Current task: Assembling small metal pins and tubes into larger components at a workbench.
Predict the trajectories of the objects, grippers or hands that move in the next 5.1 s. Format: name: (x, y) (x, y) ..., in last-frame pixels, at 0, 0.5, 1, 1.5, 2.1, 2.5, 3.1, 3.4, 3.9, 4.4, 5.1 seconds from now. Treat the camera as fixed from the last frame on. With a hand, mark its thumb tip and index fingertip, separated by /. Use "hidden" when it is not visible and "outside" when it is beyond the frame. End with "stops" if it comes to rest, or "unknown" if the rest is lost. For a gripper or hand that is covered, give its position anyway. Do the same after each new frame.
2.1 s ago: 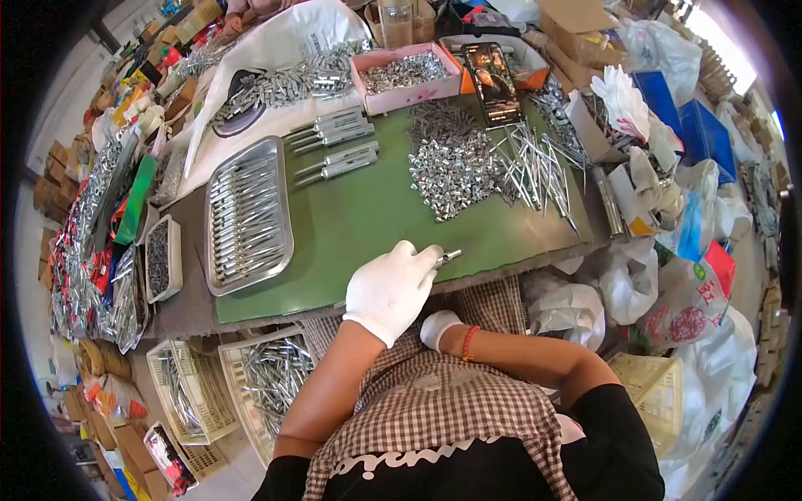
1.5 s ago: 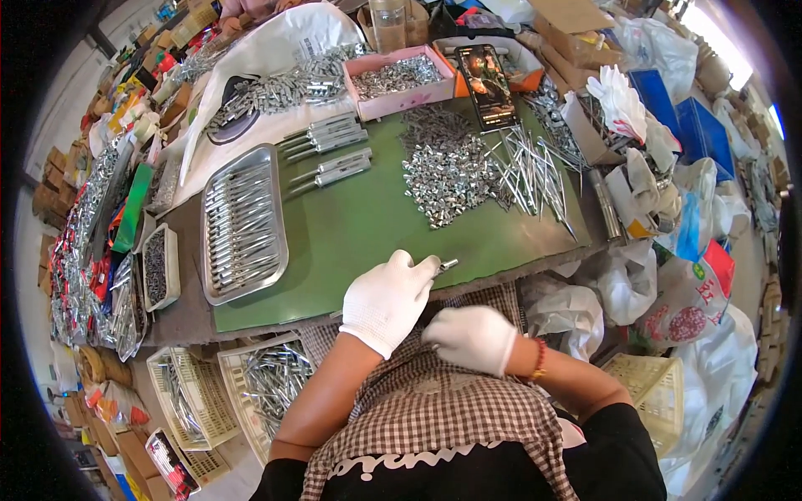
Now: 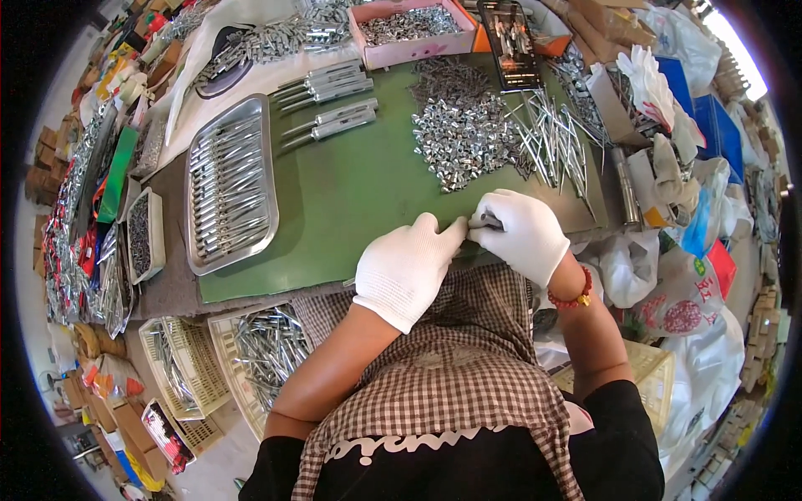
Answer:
metal tube assembly with rod: (456, 235) (462, 230) (371, 271) hidden hidden hidden hidden hidden hidden hidden hidden
metal tube assembly with rod: (335, 128) (335, 128) (335, 128) (335, 128) (345, 125) (368, 156) (443, 226) (447, 232) (454, 231) (455, 229) (443, 233)
small dark metal hand tool: (489, 223) (520, 179) (509, 213) (517, 196) (416, 203) (476, 198) (498, 205) (499, 211) (492, 186) (482, 183) (477, 226)
left hand: (448, 249)/(457, 228) (448, 243)/(456, 224) (453, 240)/(445, 239) (285, 362)/(278, 355) (355, 132)/(346, 119) (370, 161)/(364, 150) (438, 243)/(439, 213) (438, 239)/(451, 218) (433, 242)/(442, 227) stops
right hand: (474, 231)/(483, 222) (539, 151)/(502, 183) (522, 173)/(498, 218) (538, 164)/(508, 201) (403, 209)/(415, 201) (476, 200)/(475, 195) (489, 211)/(469, 210) (482, 219)/(482, 223) (485, 192)/(489, 179) (481, 189)/(484, 176) (471, 230)/(473, 220)

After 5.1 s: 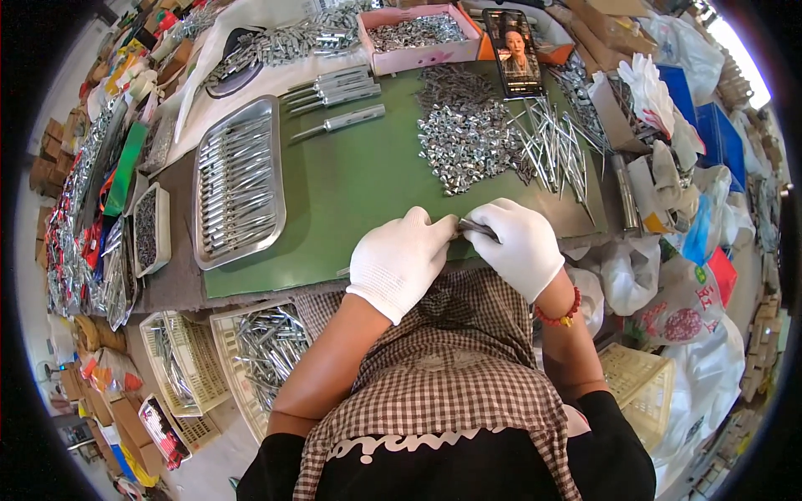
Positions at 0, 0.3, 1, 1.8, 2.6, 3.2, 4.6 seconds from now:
small dark metal hand tool: (479, 229) (473, 228) (502, 174) (504, 218) (482, 236) (512, 192) (494, 202)
left hand: (439, 241)/(446, 227) (440, 240)/(444, 228) (439, 240)/(446, 230) (441, 243)/(447, 231) (444, 249)/(451, 230) (446, 247)/(450, 234) (369, 114)/(358, 107)
right hand: (473, 233)/(475, 224) (470, 228)/(474, 222) (495, 176)/(505, 172) (495, 221)/(499, 209) (475, 237)/(479, 230) (532, 165)/(501, 199) (480, 207)/(463, 193)

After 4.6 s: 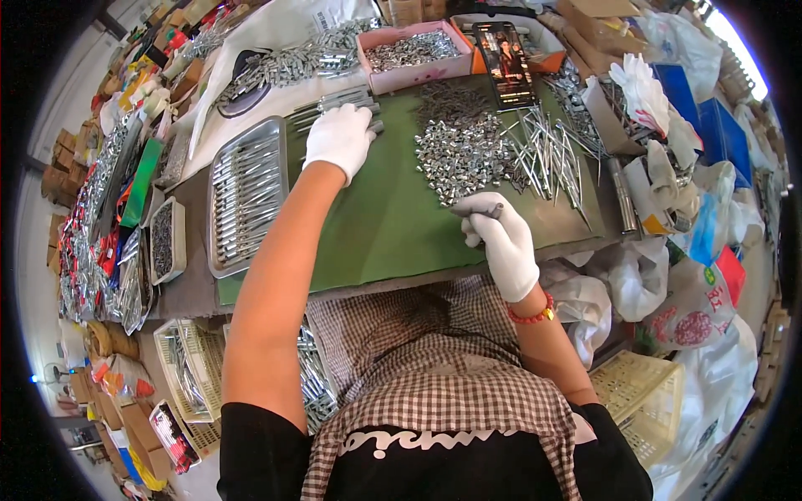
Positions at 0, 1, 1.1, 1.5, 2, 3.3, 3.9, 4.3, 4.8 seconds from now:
metal tube assembly with rod: (357, 132) (448, 240) (449, 241) (456, 240) (456, 241) (458, 240) (453, 253) (458, 243) (453, 248)
small dark metal hand tool: (489, 210) (491, 222) (493, 221) (515, 166) (497, 193) (483, 217) (482, 251) (503, 185) (482, 242)
left hand: (372, 131)/(362, 124) (435, 250)/(447, 232) (435, 249)/(447, 233) (436, 251)/(445, 238) stops
right hand: (475, 216)/(459, 203) (481, 232)/(485, 233) (482, 231)/(486, 230) (501, 173)/(515, 162) (490, 196)/(494, 181) (477, 216)/(472, 205) (474, 247)/(475, 238) (494, 188)/(501, 182) (472, 243)/(474, 235)

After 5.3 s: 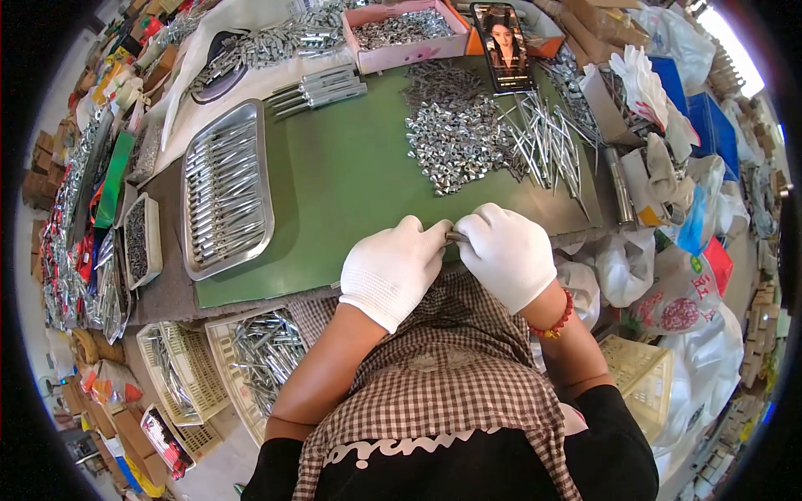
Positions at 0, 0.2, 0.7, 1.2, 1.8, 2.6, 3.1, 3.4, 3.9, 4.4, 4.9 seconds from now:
metal tube assembly with rod: (445, 239) (446, 240) (452, 235) (380, 270) hidden hidden hidden hidden hidden hidden hidden
metal tube assembly with rod: (326, 99) (326, 99) (326, 99) (326, 99) (326, 99) (326, 99) (326, 99) (326, 99) (332, 102) (352, 144) (360, 153)
metal tube assembly with rod: hidden hidden hidden hidden hidden hidden hidden hidden hidden (369, 131) (337, 136)
bunch of metal tube assemblies: (320, 85) (320, 85) (320, 85) (320, 85) (320, 85) (320, 85) (320, 85) (320, 85) (322, 89) (348, 115) (335, 119)
small dark metal hand tool: (459, 237) (472, 233) (510, 183) (499, 220) (519, 179) (511, 173) (502, 174) (479, 202) (459, 201) (476, 188) (528, 226)
left hand: (434, 249)/(440, 229) (436, 251)/(442, 227) (440, 249)/(442, 232) (456, 240)/(448, 240) (266, 344)/(257, 343) (272, 418)/(274, 422) (278, 413)/(281, 411) (206, 291)/(199, 274) (336, 75)/(323, 75) (359, 110)/(341, 107) (373, 158)/(363, 143)
right hand: (463, 240)/(468, 232) (467, 236)/(473, 229) (533, 157)/(491, 189) (524, 178)/(496, 216) (533, 151)/(506, 178) (517, 146)/(491, 171) (508, 146)/(486, 171) (478, 178)/(469, 188) (443, 204)/(437, 207) (468, 186)/(442, 189) (513, 225)/(490, 219)

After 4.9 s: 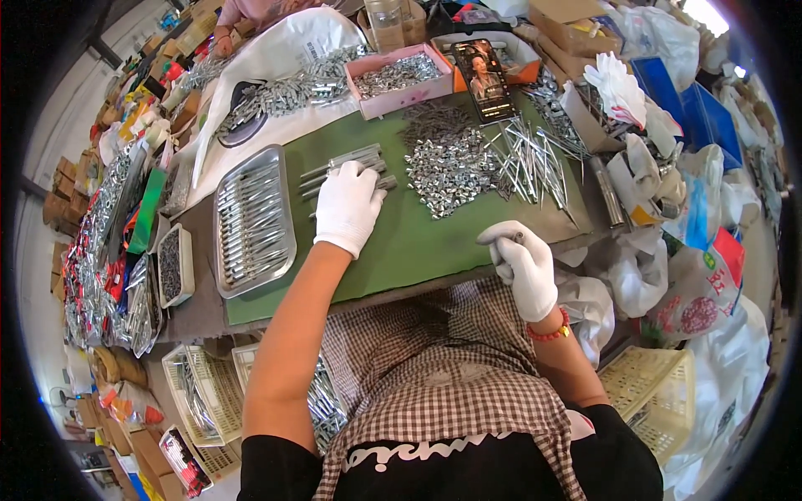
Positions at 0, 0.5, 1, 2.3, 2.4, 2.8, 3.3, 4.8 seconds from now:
metal tube assembly with rod: (370, 189) (402, 224) (439, 251) (449, 253) (457, 247) (452, 264) (455, 247) (448, 255)
small dark metal hand tool: (515, 238) (482, 234) (487, 238) (491, 286) (485, 248) (466, 264) (505, 206) (472, 246)
left hand: (381, 192)/(371, 180) (401, 235)/(399, 216) (430, 263)/(436, 240) (431, 264)/(439, 251) (442, 257)/(448, 243) (443, 269)/(448, 253) stops
right hand: (502, 238)/(481, 236) (473, 235)/(456, 224) (472, 242)/(465, 245) (477, 291)/(478, 277) (474, 253)/(479, 243) (468, 267)/(465, 253) (493, 207)/(497, 203) (467, 248)/(461, 238)

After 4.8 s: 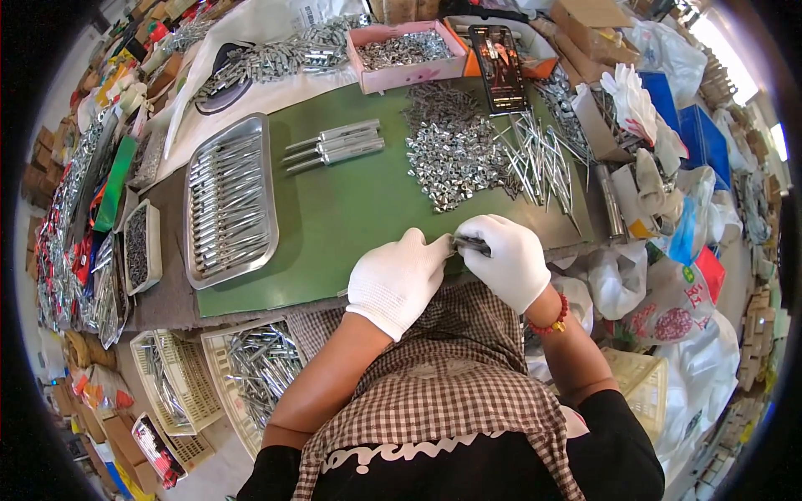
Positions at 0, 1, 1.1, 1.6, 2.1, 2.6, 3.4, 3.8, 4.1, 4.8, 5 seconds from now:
metal tube assembly with rod: (446, 250) (448, 250) (448, 251) (410, 249) hidden hidden hidden hidden hidden hidden hidden
metal tube assembly with rod: (341, 154) (341, 154) (341, 154) (341, 154) (341, 154) (354, 154) (381, 165) (441, 235) (435, 241) (441, 246) (441, 245)
small dark metal hand tool: (474, 244) (503, 210) (499, 213) (504, 212) (503, 213) (478, 204) (492, 203) (482, 209) (473, 223) (498, 194) (486, 163)
left hand: (435, 261)/(440, 245) (440, 263)/(443, 244) (440, 264)/(443, 247) (442, 250)/(429, 248) (306, 328)/(301, 317) (373, 146)/(365, 137) (383, 178)/(376, 164) (430, 250)/(427, 230) (423, 252)/(429, 229) (420, 256)/(429, 242) (420, 255)/(429, 242)
right hand: (468, 246)/(463, 234) (524, 184)/(490, 215) (517, 187)/(483, 221) (526, 184)/(496, 219) (513, 187)/(487, 216) (462, 216)/(449, 209) (481, 202)/(459, 186) (473, 213)/(451, 222) (460, 234)/(462, 236) (489, 195)/(489, 187) (484, 165)/(483, 157)

